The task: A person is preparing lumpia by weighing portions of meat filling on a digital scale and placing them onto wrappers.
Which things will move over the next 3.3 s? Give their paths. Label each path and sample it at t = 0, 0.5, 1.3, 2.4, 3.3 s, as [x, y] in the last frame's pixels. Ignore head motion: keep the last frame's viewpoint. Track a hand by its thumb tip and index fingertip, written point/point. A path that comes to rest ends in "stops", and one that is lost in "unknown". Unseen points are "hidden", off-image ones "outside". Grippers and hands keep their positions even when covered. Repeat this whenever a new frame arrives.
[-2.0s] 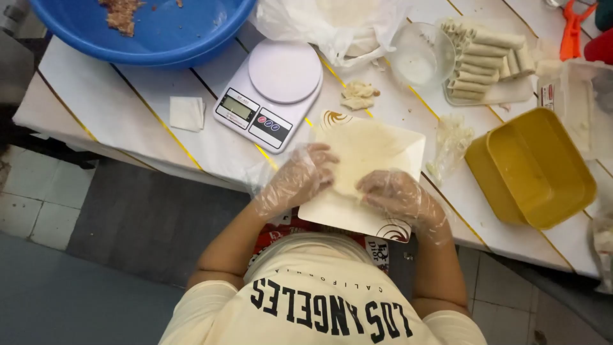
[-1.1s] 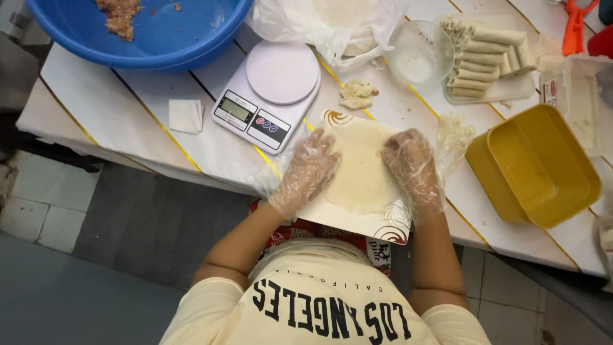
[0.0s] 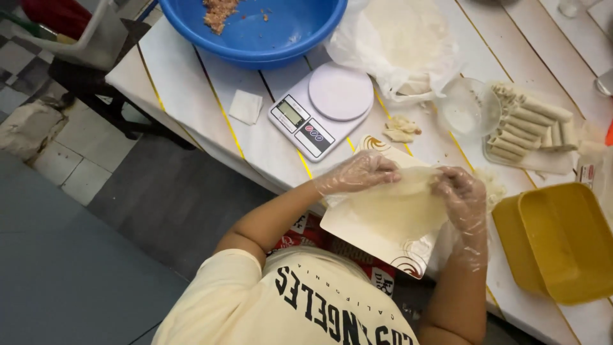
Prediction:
thin round lumpia wrapper: [400, 202] [389, 190] [391, 189] [399, 182] [401, 190]
left hand: [397, 178]/[396, 182] [400, 176]/[406, 177] [365, 173]/[373, 160] [359, 194]/[372, 167] [358, 184]/[370, 155]
right hand: [437, 184]/[439, 170] [391, 194]/[412, 171] [421, 206]/[429, 188] [367, 206]/[375, 194] [398, 206]/[428, 178]

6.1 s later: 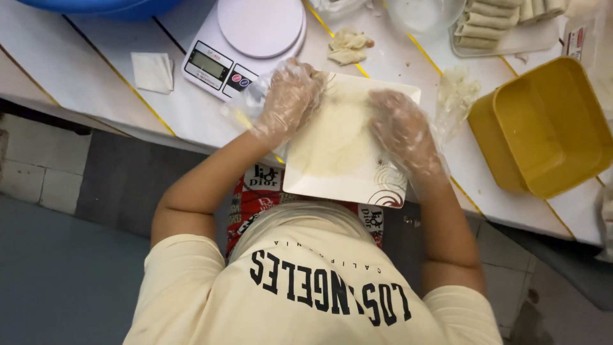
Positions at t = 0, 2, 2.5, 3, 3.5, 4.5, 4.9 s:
thin round lumpia wrapper: [340, 129] [380, 102] [361, 112] [361, 112] [361, 112] hidden hidden
left hand: [315, 87]/[315, 87] [300, 57]/[316, 61] [292, 124]/[283, 92] [96, 33]/[71, 4] outside outside outside
right hand: [373, 119]/[372, 96] [427, 142]/[417, 145] [398, 135]/[395, 120] [397, 50]/[398, 39] outside outside outside

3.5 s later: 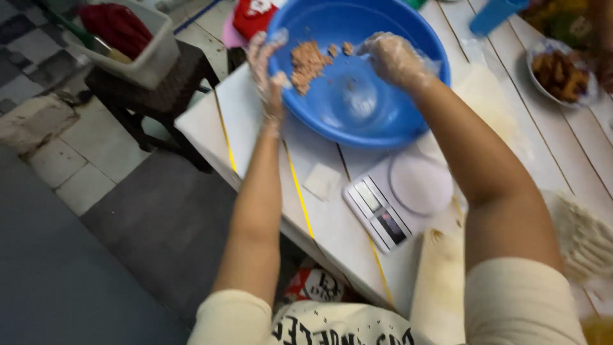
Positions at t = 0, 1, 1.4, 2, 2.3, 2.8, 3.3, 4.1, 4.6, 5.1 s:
right hand: [371, 56]/[359, 53] [353, 42]/[350, 36] [360, 46]/[360, 46] [335, 54]/[333, 50] [342, 43]/[345, 39] [339, 57]/[339, 55] [346, 51]/[347, 52] [343, 48]/[342, 40] [340, 49]/[341, 42] [344, 46]/[340, 42]

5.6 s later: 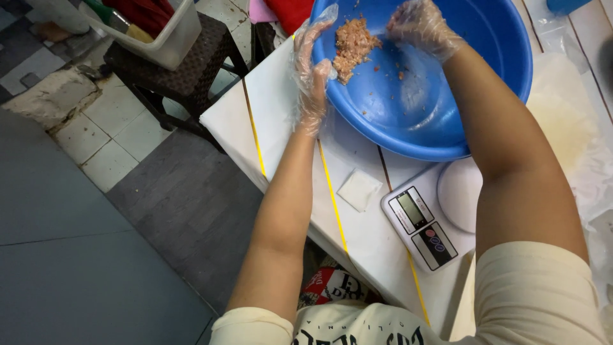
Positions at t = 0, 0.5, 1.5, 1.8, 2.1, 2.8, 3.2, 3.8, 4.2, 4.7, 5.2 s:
right hand: [387, 37]/[390, 30] [389, 44]/[395, 37] [375, 45]/[379, 40] [396, 33]/[394, 33] [383, 36]/[387, 35] [373, 36]/[377, 34] [380, 29]/[378, 25] [389, 32]/[385, 30] [386, 38]/[395, 30] [390, 40]/[394, 36] [397, 36]/[390, 31]

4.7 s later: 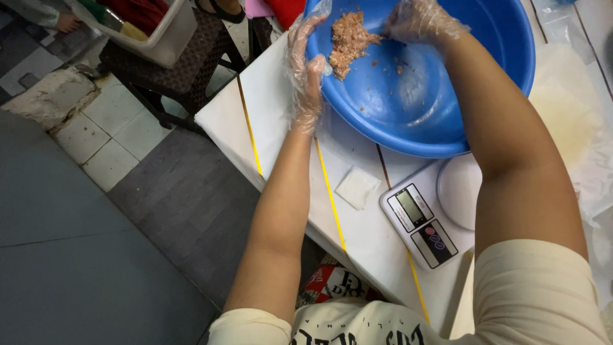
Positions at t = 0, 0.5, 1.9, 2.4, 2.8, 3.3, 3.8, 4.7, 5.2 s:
small portion of meat filling: hidden hidden [394, 42] [394, 42] [394, 42] [394, 57] stops
right hand: [386, 32]/[391, 28] [394, 28]/[387, 23] outside/[414, 1] [408, 22]/[395, 25] [397, 19]/[392, 17] [390, 55]/[391, 48] [394, 19]/[395, 31] [385, 28]/[389, 29] unknown

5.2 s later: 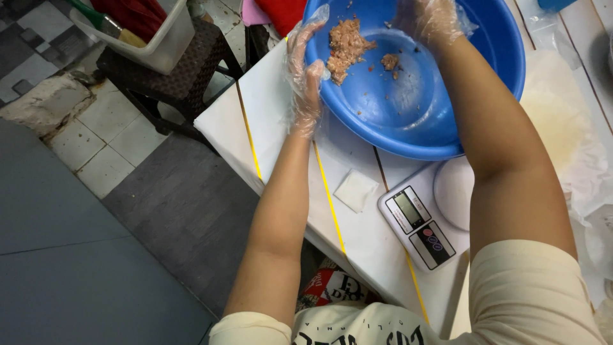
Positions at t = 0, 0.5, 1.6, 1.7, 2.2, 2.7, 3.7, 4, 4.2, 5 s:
small portion of meat filling: [390, 61] [390, 61] [390, 61] [390, 61] [390, 61] [390, 61] [388, 55] [387, 53] [386, 46] [389, 41]

